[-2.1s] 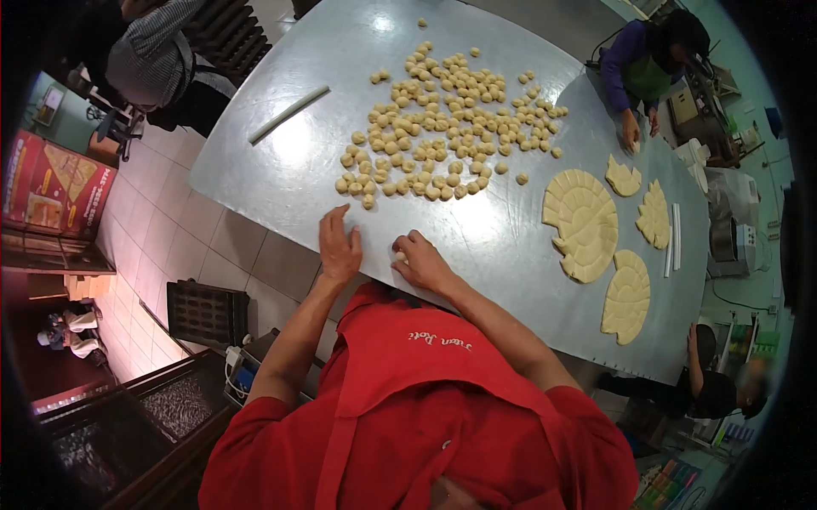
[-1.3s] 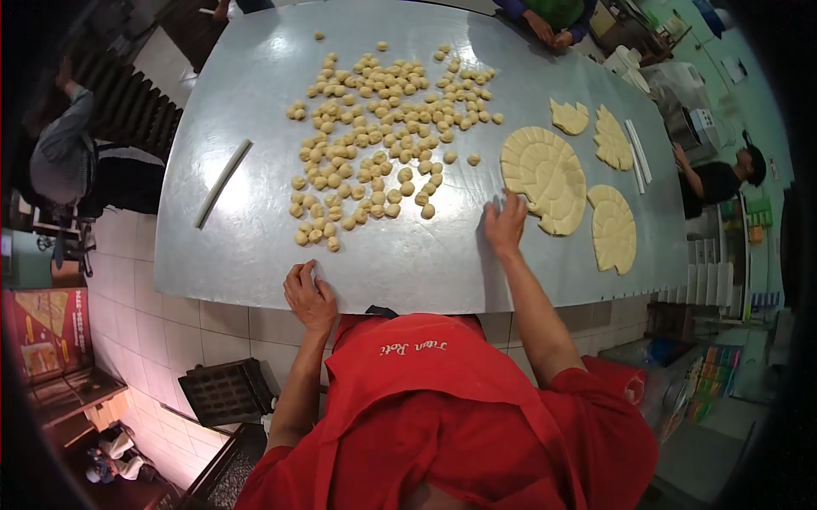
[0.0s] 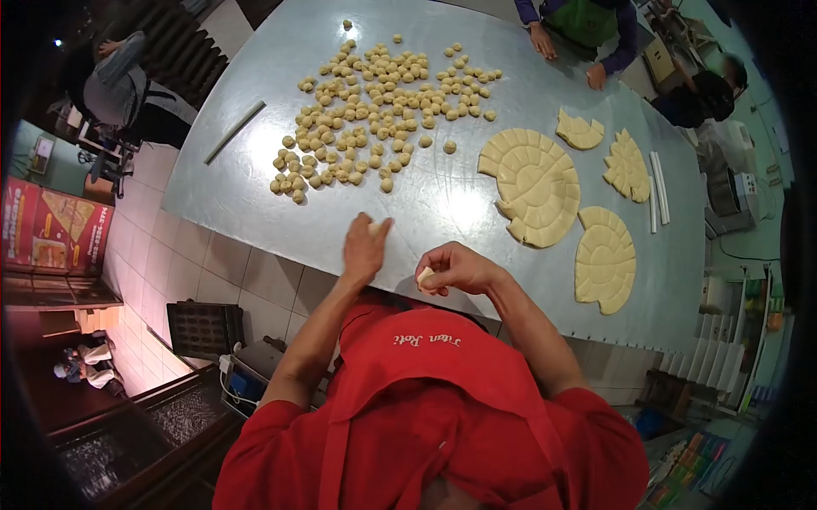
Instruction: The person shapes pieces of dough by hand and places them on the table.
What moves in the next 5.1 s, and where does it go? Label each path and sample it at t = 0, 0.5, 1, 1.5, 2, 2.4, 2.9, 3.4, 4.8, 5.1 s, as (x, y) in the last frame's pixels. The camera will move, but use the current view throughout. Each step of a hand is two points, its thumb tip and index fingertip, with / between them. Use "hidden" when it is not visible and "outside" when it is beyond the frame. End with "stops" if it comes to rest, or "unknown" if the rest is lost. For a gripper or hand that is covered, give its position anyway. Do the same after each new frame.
pale dough piece: (425, 277) (443, 228) (342, 245) (337, 166) hidden hidden hidden hidden hidden hidden
pale dough piece: (506, 208) (506, 208) (506, 208) (506, 208) (515, 200) (413, 223) (408, 231) (466, 260) (394, 188) hidden
left hand: (383, 217)/(371, 226) (386, 215)/(390, 209) (309, 229)/(301, 209) (286, 228)/(284, 213) (289, 228)/(289, 213) (405, 223)/(412, 212) (394, 203)/(397, 221) (344, 249)/(344, 232) (284, 222)/(279, 207) (284, 222)/(280, 206)
right hand: (426, 275)/(420, 275) (438, 233)/(437, 227) (342, 244)/(339, 227) (329, 172)/(338, 157) (503, 203)/(512, 196) (417, 220)/(407, 214) (403, 229)/(401, 225) (459, 265)/(455, 253) (384, 193)/(391, 177) (484, 161)/(495, 148)

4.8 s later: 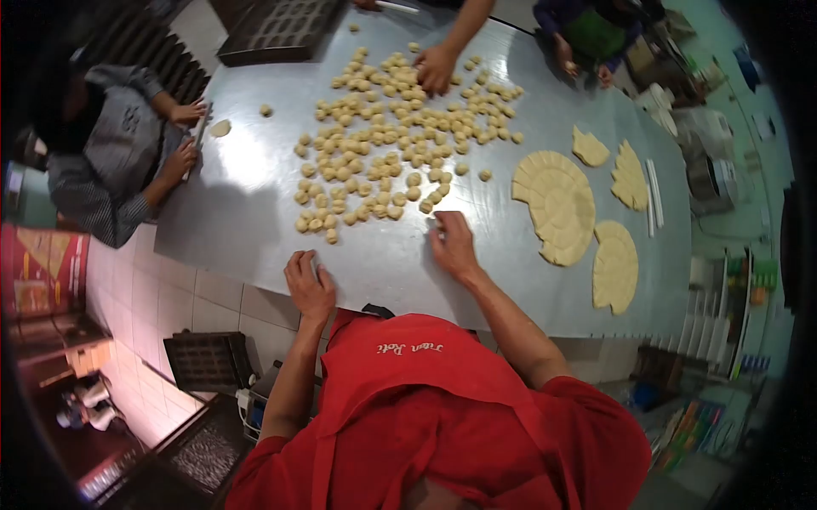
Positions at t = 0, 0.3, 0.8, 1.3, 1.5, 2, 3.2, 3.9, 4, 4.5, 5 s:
pale dough piece: (521, 191) (520, 190) (451, 262) (487, 301) (501, 282) (495, 259) hidden hidden hidden hidden hidden
pale dough piece: hidden hidden hidden hidden hidden hidden hidden (449, 288) (456, 286) (473, 277) (491, 294)
left hand: (321, 267)/(314, 252) (321, 268)/(314, 251) (440, 256)/(438, 246) (461, 252)/(448, 264) (393, 269)/(384, 268) (407, 257)/(414, 247) (328, 264)/(322, 249) (439, 280)/(438, 268) (451, 280)/(447, 272) (462, 257)/(458, 269) (417, 293)/(416, 278)
right hand: (430, 229)/(436, 212) (518, 188)/(528, 175) (449, 271)/(445, 257) (489, 286)/(478, 286) (504, 278)/(503, 274) (488, 259)/(489, 252) (483, 226)/(488, 214) (453, 286)/(445, 276) (453, 290)/(450, 279) (471, 279)/(463, 276) (483, 302)/(483, 291)

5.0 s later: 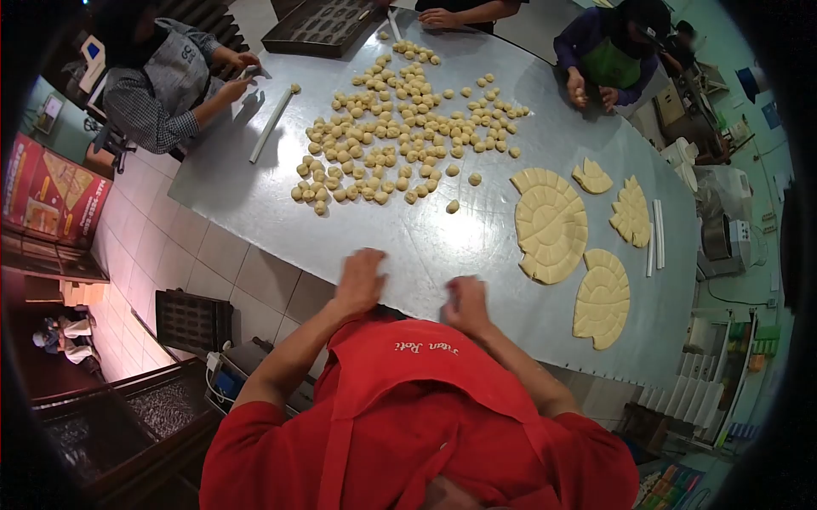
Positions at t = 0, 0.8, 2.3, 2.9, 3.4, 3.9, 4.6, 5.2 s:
pale dough piece: (458, 291) (345, 265) hidden hidden hidden hidden hidden hidden
pale dough piece: hidden hidden (442, 262) (454, 310) (434, 277) (414, 263) (405, 193) hidden
left hand: (384, 272)/(385, 256) (308, 236)/(300, 216) (439, 254)/(441, 248) (430, 239)/(417, 250) (419, 259)/(429, 245) (351, 244)/(342, 226) (284, 175)/(279, 165) (377, 251)/(382, 236)
right hand: (449, 298)/(450, 286) (344, 265)/(346, 247) (436, 265)/(436, 251) (451, 302)/(439, 305) (431, 283)/(429, 279) (404, 266)/(411, 244) (395, 203)/(404, 181) (537, 267)/(544, 277)

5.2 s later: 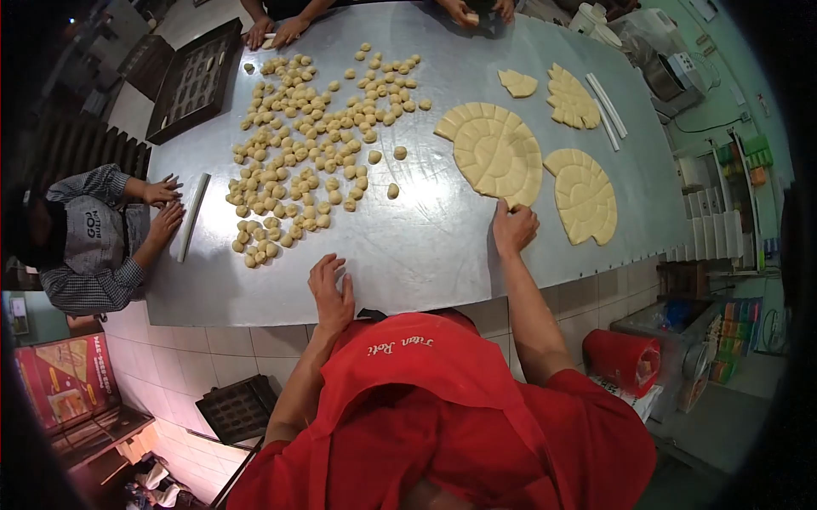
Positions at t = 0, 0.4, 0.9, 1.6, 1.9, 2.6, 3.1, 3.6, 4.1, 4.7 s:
pale dough piece: (511, 204) (423, 265) (401, 262) (391, 254) (423, 251) hidden hidden hidden hidden hidden
pale dough piece: hidden hidden hidden hidden hidden hidden (518, 200) (501, 219) (418, 258) (400, 279)
left hand: (345, 276)/(341, 260) (417, 257)/(417, 248) (379, 246)/(385, 262) (352, 248)/(353, 230) (333, 287)/(325, 273) (269, 292)/(258, 280) (273, 290)/(264, 276) (345, 283)/(341, 271) (403, 230)/(399, 209) (385, 261)/(388, 271)
right hand: (503, 203)/(515, 208) (420, 275)/(414, 249) (396, 265)/(391, 261) (391, 259)/(383, 257) (414, 253)/(413, 247) (268, 216)/(274, 179) (478, 227)/(493, 215) (491, 227)/(499, 228) (413, 274)/(407, 239) (395, 282)/(392, 270)

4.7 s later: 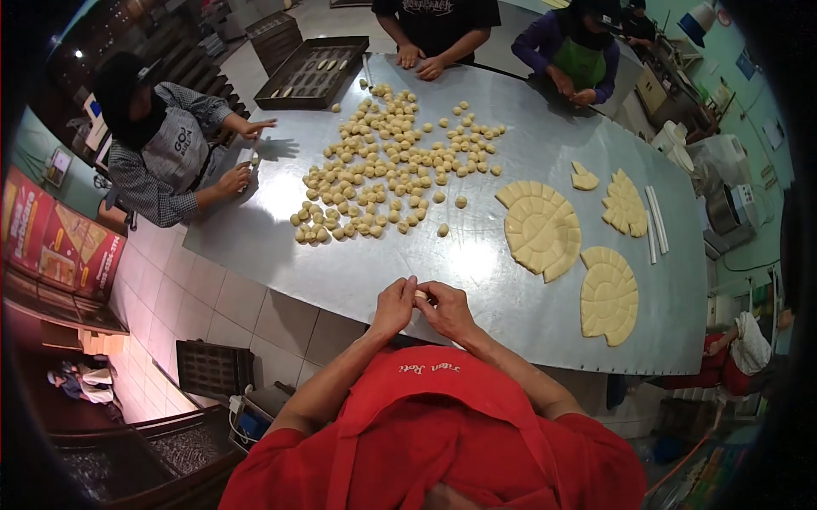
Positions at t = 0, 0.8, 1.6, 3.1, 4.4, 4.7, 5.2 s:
pale dough piece: (420, 296) (516, 311) (483, 290) hidden hidden hidden hidden
pale dough piece: hidden hidden hidden (551, 271) (430, 287) (479, 301) (480, 271)
left hand: (414, 278)/(412, 290) (393, 298)/(397, 284) (395, 278)/(398, 267) (307, 206)/(306, 202) (417, 266)/(416, 283) (375, 288)/(371, 285) (391, 261)/(398, 252)
right hand: (415, 298)/(416, 288) (501, 309)/(502, 303) (473, 292)/(472, 286) (530, 279)/(547, 286) (426, 288)/(420, 284) (477, 299)/(474, 301) (475, 270)/(474, 268)

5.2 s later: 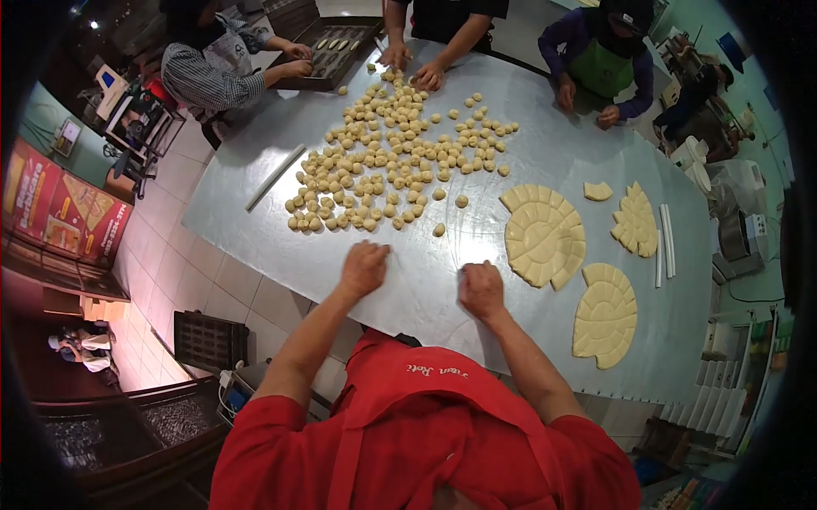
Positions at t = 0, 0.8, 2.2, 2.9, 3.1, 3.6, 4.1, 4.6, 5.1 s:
pale dough piece: (474, 277) (425, 292) hidden hidden hidden hidden hidden hidden hidden
pale dough piece: hidden hidden (561, 274) (407, 299) (386, 292) (373, 332) (403, 287) (400, 284) (337, 289)
left hand: (381, 259)/(389, 250) (370, 288)/(367, 269) (308, 259)/(303, 244) (415, 298)/(415, 290) (392, 285)/(390, 293) (359, 262)/(352, 270) (378, 267)/(389, 254) (374, 270)/(379, 264) (303, 261)/(295, 242)
right hand: (467, 277)/(466, 275) (410, 297)/(419, 277) (560, 265)/(567, 286) (417, 302)/(418, 295) (394, 296)/(394, 284) (370, 329)/(366, 331) (398, 292)/(395, 284) (395, 290)/(393, 286) (335, 296)/(329, 277)

